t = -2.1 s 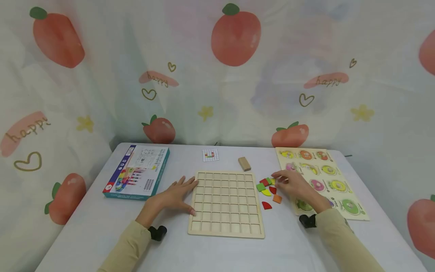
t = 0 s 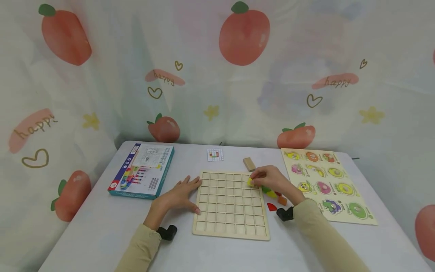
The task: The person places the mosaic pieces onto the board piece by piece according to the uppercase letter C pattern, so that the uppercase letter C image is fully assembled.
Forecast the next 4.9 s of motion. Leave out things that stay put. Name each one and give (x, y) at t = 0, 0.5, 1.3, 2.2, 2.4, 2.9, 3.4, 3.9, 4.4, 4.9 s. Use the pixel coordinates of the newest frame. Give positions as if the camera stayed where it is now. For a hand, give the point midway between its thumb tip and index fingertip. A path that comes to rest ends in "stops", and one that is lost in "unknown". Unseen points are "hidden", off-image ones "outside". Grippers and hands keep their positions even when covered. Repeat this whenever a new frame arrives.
yellow quarter-circle mosaic piece: (250, 182) (240, 183) stops
red square mosaic piece: (270, 184) (270, 184) (270, 184) (270, 184) (270, 184) (270, 184) (271, 182) (267, 181) (253, 181) (242, 181)
right hand: (258, 181) (247, 181) (245, 183) (269, 179) (274, 180) (276, 185) (277, 184) (274, 178) (261, 179) (251, 180)

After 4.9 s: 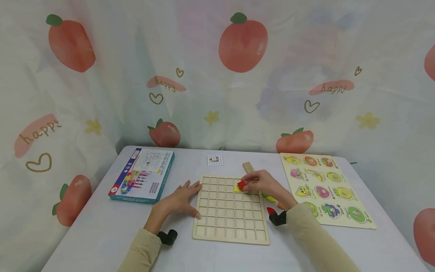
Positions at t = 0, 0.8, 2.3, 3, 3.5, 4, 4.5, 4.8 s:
red square mosaic piece: (241, 185) (231, 187) stops
yellow quarter-circle mosaic piece: (271, 199) (271, 199) (271, 199) (271, 199) (268, 195) (257, 190) (246, 187) (238, 187)
right hand: (251, 184) (239, 186) (271, 188) (277, 198) (275, 195) (263, 190) (252, 187) (246, 185)

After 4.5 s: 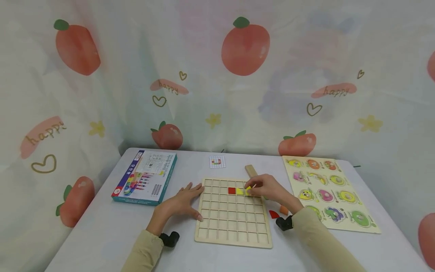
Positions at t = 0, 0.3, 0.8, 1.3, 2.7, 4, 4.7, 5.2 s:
yellow quarter-circle mosaic piece: (248, 190) (241, 189) (230, 187) (224, 190) stops
green square mosaic piece: hidden hidden hidden hidden hidden (269, 196) (261, 193) (249, 193)
right hand: (254, 190) (248, 188) (237, 186) (232, 187) (253, 187) (275, 195) (268, 190) (258, 191)

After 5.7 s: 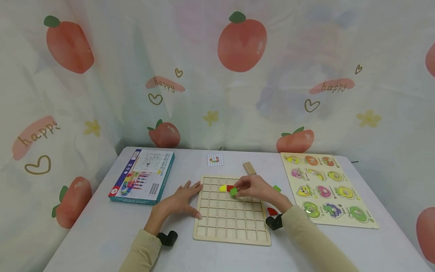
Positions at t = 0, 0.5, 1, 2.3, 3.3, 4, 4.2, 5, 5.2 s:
green square mosaic piece: (234, 193) (224, 194) stops
green square mosaic piece: (277, 189) (277, 189) (277, 189) hidden (275, 189) (265, 189) (259, 189) (241, 196) (236, 198)
right hand: (243, 191) (233, 193) (231, 195) (264, 190) (281, 189) (272, 186) (267, 187) (250, 196) (244, 197)

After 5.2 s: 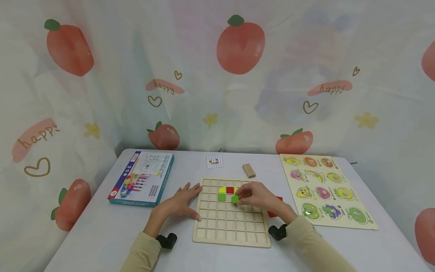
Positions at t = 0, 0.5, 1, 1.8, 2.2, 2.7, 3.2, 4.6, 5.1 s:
green square mosaic piece: (235, 199) (223, 202) stops
red quarter-circle mosaic piece: (272, 215) (272, 215) (272, 215) (272, 215) (272, 215) (270, 211) (268, 209) (230, 211) (222, 213)
right hand: (244, 199) (232, 203) (232, 205) (257, 205) (271, 205) (276, 212) (273, 211) (234, 208) (227, 210)

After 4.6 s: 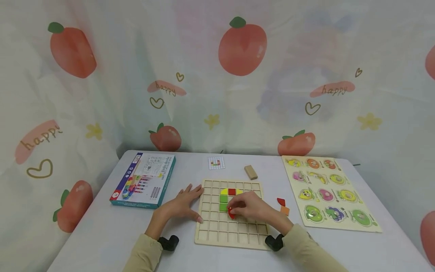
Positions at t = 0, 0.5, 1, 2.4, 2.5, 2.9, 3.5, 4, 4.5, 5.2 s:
red quarter-circle mosaic piece: (232, 213) (224, 215) stops
orange square mosaic piece: (285, 211) (285, 211) (285, 211) (285, 211) (285, 211) (285, 211) (280, 212) (266, 205) (252, 208) (238, 214)
right hand: (236, 209) (229, 212) (229, 212) (274, 206) (278, 206) (288, 208) (284, 212) (273, 204) (260, 207) (246, 212)

